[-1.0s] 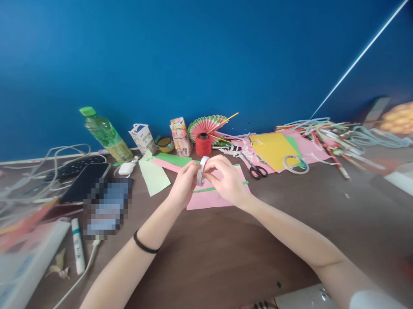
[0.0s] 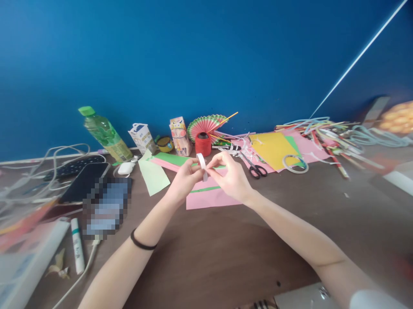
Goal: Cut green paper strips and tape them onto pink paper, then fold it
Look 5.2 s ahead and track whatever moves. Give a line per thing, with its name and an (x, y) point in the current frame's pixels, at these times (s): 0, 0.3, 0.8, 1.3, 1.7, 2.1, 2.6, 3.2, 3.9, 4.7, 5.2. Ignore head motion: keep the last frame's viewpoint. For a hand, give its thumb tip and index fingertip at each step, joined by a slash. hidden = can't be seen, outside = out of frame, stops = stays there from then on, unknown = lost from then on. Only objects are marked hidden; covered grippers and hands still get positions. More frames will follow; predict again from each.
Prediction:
white double-sided tape roll: (203, 167) (201, 167) (201, 167) (198, 166) (199, 164) (198, 162) (199, 166) (211, 177) (201, 169) (171, 195) (168, 190)
short piece of white tape: hidden hidden hidden hidden hidden hidden hidden hidden (217, 161) (212, 169) (212, 170)
left hand: (207, 170)/(205, 162) (206, 169)/(204, 161) (205, 170)/(203, 160) (204, 169)/(204, 158) (206, 171)/(203, 153) (206, 169)/(202, 149) (204, 170)/(204, 153) (205, 172)/(215, 162) (195, 166)/(194, 160) (182, 194)/(178, 191) (191, 192)/(193, 192)
right hand: (210, 170)/(212, 168) (210, 171)/(213, 168) (209, 171)/(211, 168) (208, 175)/(209, 172) (210, 172)/(209, 169) (209, 173)/(209, 171) (211, 170)/(211, 166) (219, 159)/(223, 152) (224, 153)/(226, 148) (211, 169)/(210, 165) (212, 170)/(211, 165)

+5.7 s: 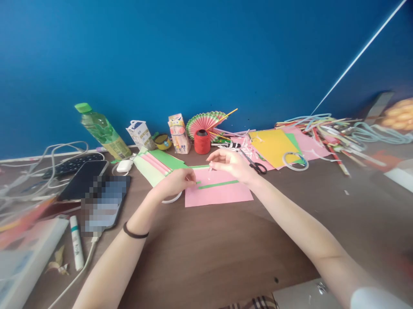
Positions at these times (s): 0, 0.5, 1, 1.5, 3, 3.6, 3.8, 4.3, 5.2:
left hand: (196, 184)/(195, 184) (208, 173)/(206, 173) (209, 174)/(208, 176) stops

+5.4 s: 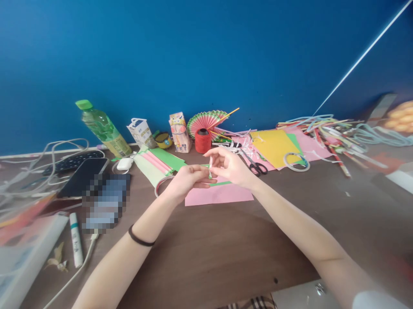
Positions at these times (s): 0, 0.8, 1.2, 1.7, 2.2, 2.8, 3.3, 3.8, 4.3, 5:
left hand: (211, 173)/(211, 174) (211, 172)/(211, 174) (211, 172)/(211, 175) (211, 172)/(211, 174) (215, 176)/(211, 174) (217, 178)/(213, 178) (217, 181)/(216, 179) (216, 180)/(215, 178) (213, 172)/(214, 177) (206, 171)/(209, 172)
right hand: (212, 170)/(205, 158) (212, 170)/(205, 158) (213, 170)/(204, 157) (213, 170)/(204, 158) (213, 169)/(205, 159) (214, 166)/(207, 158) (214, 167)/(207, 160) (214, 166)/(208, 159) (211, 167)/(209, 162) (207, 187)/(203, 182)

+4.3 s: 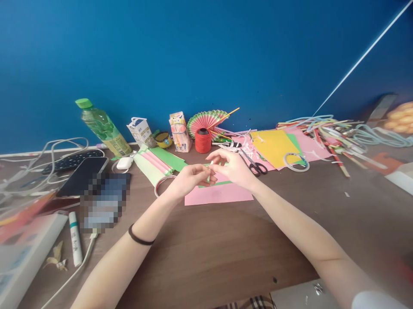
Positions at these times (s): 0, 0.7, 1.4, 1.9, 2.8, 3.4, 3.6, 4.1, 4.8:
short piece of white tape: (210, 171) (206, 165) (200, 177) (200, 174) (205, 177) stops
left hand: (213, 171)/(214, 177) (206, 171)/(209, 172) (199, 177)/(202, 174) (198, 176)/(200, 173) (202, 179)/(202, 178) (204, 180)/(204, 180) (203, 180)/(204, 178) stops
right hand: (211, 166)/(209, 161) (206, 186)/(202, 181) (206, 185)/(203, 185) (209, 184)/(203, 186) (211, 177)/(209, 178) (215, 172)/(209, 172) (216, 173)/(205, 174) (215, 175)/(203, 169) (211, 181)/(205, 181)

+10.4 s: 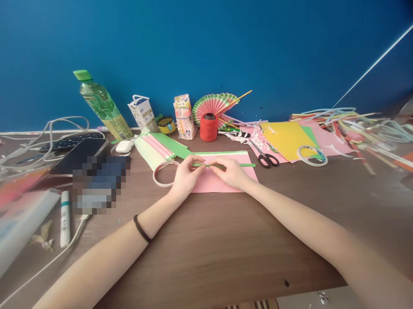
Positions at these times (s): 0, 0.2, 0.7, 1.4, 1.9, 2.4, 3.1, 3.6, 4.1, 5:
white double-sided tape roll: (166, 173) (166, 173) (166, 173) (166, 173) (166, 173) (166, 173) (166, 173) (166, 173) (163, 183) (206, 163)
narrow green paper strip: (223, 166) (221, 164) (216, 163) (215, 164) (216, 164) (212, 163) (213, 168) stops
short piece of white tape: hidden hidden (208, 165) (208, 166) (208, 166) (197, 167) (192, 170) (188, 173) (188, 173) hidden
left hand: (207, 167)/(204, 162) (203, 162)/(201, 159) (205, 167)/(203, 161) (203, 168)/(204, 162) (205, 167)/(204, 161) (198, 165)/(199, 161) (192, 172)/(200, 165) (178, 151)/(184, 149) (175, 182)/(168, 186) (204, 160)/(203, 171)
right hand: (212, 167)/(207, 167) (214, 164)/(207, 166) (221, 164)/(207, 161) (212, 164)/(213, 169) (212, 164)/(213, 170) (216, 160)/(216, 165) (224, 163)/(219, 162) (224, 162)/(216, 162) (223, 163)/(216, 163) (215, 165)/(206, 148)

